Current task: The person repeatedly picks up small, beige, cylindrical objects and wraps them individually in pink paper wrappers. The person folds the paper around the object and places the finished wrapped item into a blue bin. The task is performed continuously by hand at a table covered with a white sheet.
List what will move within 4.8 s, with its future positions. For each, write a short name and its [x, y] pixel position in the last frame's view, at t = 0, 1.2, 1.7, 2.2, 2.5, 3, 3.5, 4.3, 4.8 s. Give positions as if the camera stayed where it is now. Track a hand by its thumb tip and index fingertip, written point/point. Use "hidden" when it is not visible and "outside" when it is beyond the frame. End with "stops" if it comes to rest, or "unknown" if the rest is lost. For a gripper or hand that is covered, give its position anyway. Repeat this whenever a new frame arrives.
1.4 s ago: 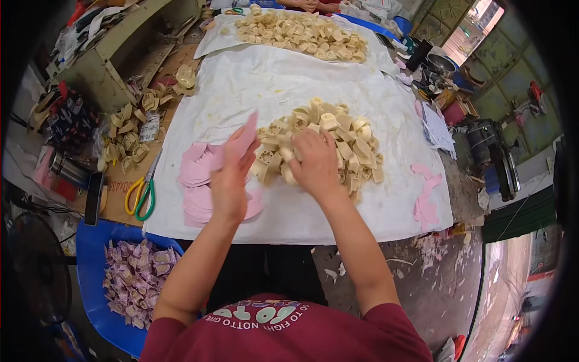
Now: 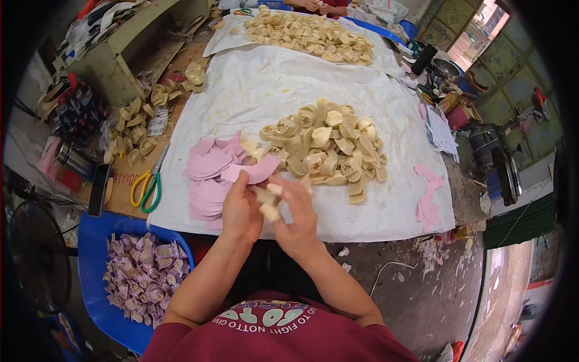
pink glitter wrapper: [253, 170] [251, 210] [241, 213] [241, 215] [238, 212] [255, 209] [270, 206] [253, 219] [256, 220]
beige plastic piece: [266, 195] [291, 197] [263, 234] [263, 234] [264, 223] [263, 221] [266, 223] [266, 212] [270, 213]
left hand: [243, 170]/[258, 160] [231, 199]/[250, 192] [230, 210]/[255, 199] [226, 209]/[254, 197] [244, 211]/[257, 200] [242, 213]/[257, 210] [251, 218]/[259, 205] [255, 199]/[263, 192] [255, 212]/[256, 209]
right hand: [265, 212]/[268, 187] [296, 201]/[288, 185] [268, 239]/[275, 224] [267, 240]/[277, 226] [276, 227]/[282, 218] [277, 234]/[274, 216] [282, 229]/[277, 218] [270, 221]/[275, 206] [268, 219]/[274, 210]

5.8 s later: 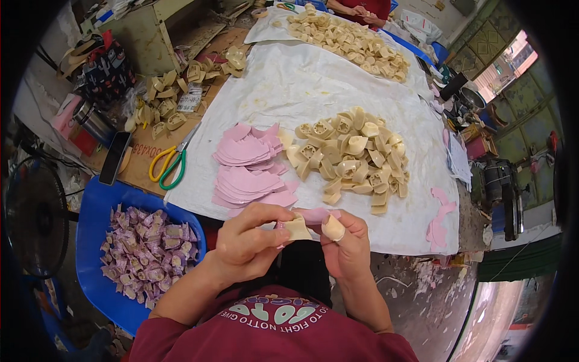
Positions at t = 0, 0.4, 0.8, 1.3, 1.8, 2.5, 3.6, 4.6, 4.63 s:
pink glitter wrapper: [310, 215] [301, 229] [295, 208] [297, 218] [295, 217] [301, 220] [301, 181] [289, 199] [289, 199]
beige plastic piece: [297, 229] [300, 213] [299, 210] [307, 220] [300, 215] [295, 214] [303, 187] [288, 210] [288, 210]
left hand: [285, 241]/[290, 236] [290, 224]/[297, 218] [296, 223]/[295, 210] [297, 227]/[303, 227] [289, 219]/[296, 219] [294, 206]/[290, 198] [291, 190]/[299, 186] [287, 192]/[289, 168] [286, 192]/[287, 167]
right hand: [326, 225]/[311, 212] [308, 229]/[308, 204] [304, 218]/[311, 204] [322, 224]/[317, 210] [326, 223]/[318, 215] [320, 215]/[308, 201] [315, 197]/[317, 192] [289, 209]/[283, 183] [288, 210]/[283, 183]

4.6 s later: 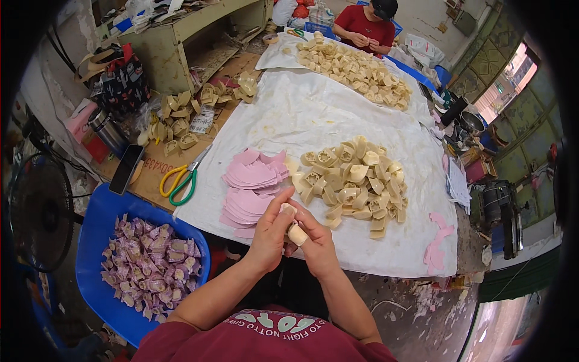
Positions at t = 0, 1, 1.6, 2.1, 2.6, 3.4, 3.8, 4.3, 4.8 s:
pink glitter wrapper: [293, 222] [297, 235] [295, 249] [303, 219] [303, 209] [311, 207] [310, 215] [310, 217] [303, 216]
beige plastic piece: [291, 232] [297, 236] [300, 246] [303, 225] [303, 216] [310, 215] [309, 224] [308, 229] [304, 218]
left hand: [291, 215]/[292, 193] [305, 253]/[290, 192] [283, 251]/[301, 230] [300, 234]/[298, 212] [312, 225]/[295, 209] [304, 222]/[309, 194] [300, 217]/[311, 202] [307, 218]/[317, 209] [301, 228]/[298, 216]
right hand: [291, 232]/[288, 207] [308, 223]/[295, 212] [308, 236]/[302, 232] [319, 216]/[311, 209] [319, 207]/[309, 203] [316, 216]/[300, 226] [316, 224]/[307, 233] [320, 217]/[305, 235] [325, 215]/[315, 215]

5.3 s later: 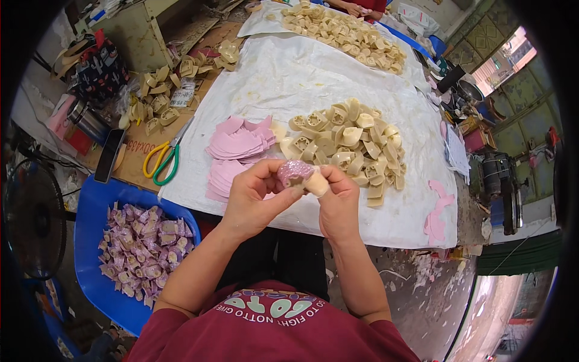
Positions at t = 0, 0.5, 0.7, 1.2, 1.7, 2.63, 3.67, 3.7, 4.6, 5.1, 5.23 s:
pink glitter wrapper: [295, 172] [291, 185] [289, 188] hidden hidden hidden hidden hidden hidden hidden hidden
beige plastic piece: [296, 178] [291, 188] [289, 191] hidden hidden hidden hidden hidden hidden hidden hidden
pink glitter wrapper: hidden hidden hidden [244, 174] [257, 152] [324, 170] [296, 187] [294, 189] [278, 190] hidden hidden
beige plastic piece: [327, 190] [327, 190] [327, 190] [327, 190] [327, 190] [328, 189] [303, 210] [301, 211] [305, 203] stops
left hand: [299, 196]/[296, 169] [293, 198]/[293, 177] [290, 201]/[289, 187] [143, 232]/[126, 212] [250, 207]/[246, 190] [314, 167]/[325, 163] [277, 174]/[296, 169] [278, 177]/[298, 171] [287, 191]/[296, 182] [293, 204]/[294, 196] [292, 206]/[293, 197]
right hand: [312, 175]/[306, 175] [299, 181]/[295, 166] [294, 189]/[292, 171] [257, 186]/[258, 162] [270, 163]/[272, 149] [320, 198]/[333, 184] [310, 213]/[322, 191] [307, 217]/[320, 196] [315, 214]/[323, 203] [309, 216]/[310, 203] [310, 216]/[312, 204]

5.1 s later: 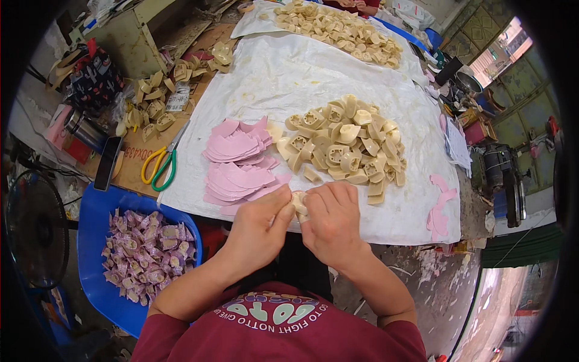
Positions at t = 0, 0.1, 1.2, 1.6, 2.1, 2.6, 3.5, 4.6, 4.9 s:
pink glitter wrapper: hidden hidden [285, 203] [287, 206] [280, 207] [310, 207] [280, 188] [291, 189] [297, 205]
beige plastic piece: [299, 205] [301, 206] [300, 198] [301, 198] [286, 203] [293, 221] [288, 194] [292, 194] [289, 206]
left hand: [291, 205]/[292, 197] [290, 207]/[292, 198] [288, 189]/[297, 181] [292, 195]/[292, 193] [277, 210]/[278, 202] [280, 233]/[284, 224] [284, 202]/[288, 197] [283, 199]/[284, 193] [291, 196]/[287, 192]
right hand: [308, 217]/[309, 204] [309, 216]/[310, 205] [298, 206]/[303, 198] [297, 206]/[302, 200] [297, 221]/[314, 182] [326, 210]/[313, 197] [297, 208]/[302, 193] [315, 204]/[295, 194] [307, 206]/[298, 190]

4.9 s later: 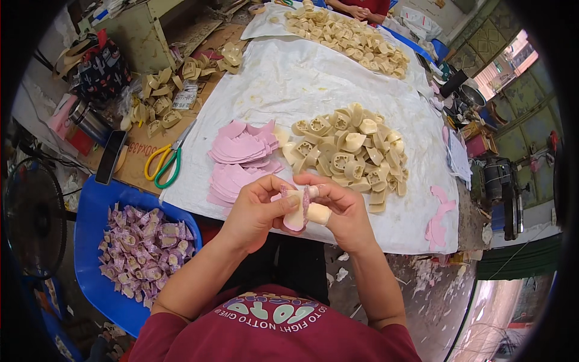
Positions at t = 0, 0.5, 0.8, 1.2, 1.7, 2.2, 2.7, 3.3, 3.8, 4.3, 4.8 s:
pink glitter wrapper: [301, 210] [289, 204] [288, 201] [280, 208] [285, 194] [287, 212] [282, 193] [298, 201] [295, 207] [299, 196] [295, 193]
beige plastic piece: [294, 210] [294, 206] [292, 199] [287, 196] [286, 206] [284, 206] [291, 202] [299, 211] [297, 216] [300, 205] [296, 202]
left hand: [296, 200]/[292, 196] [293, 200]/[289, 198] [294, 199]/[289, 187] [274, 183]/[293, 169] [278, 191]/[279, 163] [279, 185]/[279, 162] [280, 202]/[283, 162] [294, 225]/[305, 171] [291, 226]/[295, 199] [307, 217]/[291, 196] [308, 210]/[286, 196]
right hand: [311, 211]/[303, 195] [308, 203]/[308, 200] [307, 202]/[307, 195] [296, 219]/[300, 199] [291, 201]/[280, 183] [282, 219]/[281, 186] [288, 216]/[289, 182] [318, 193]/[304, 188] [312, 208]/[304, 201] [319, 196]/[308, 189] [310, 202]/[302, 184]

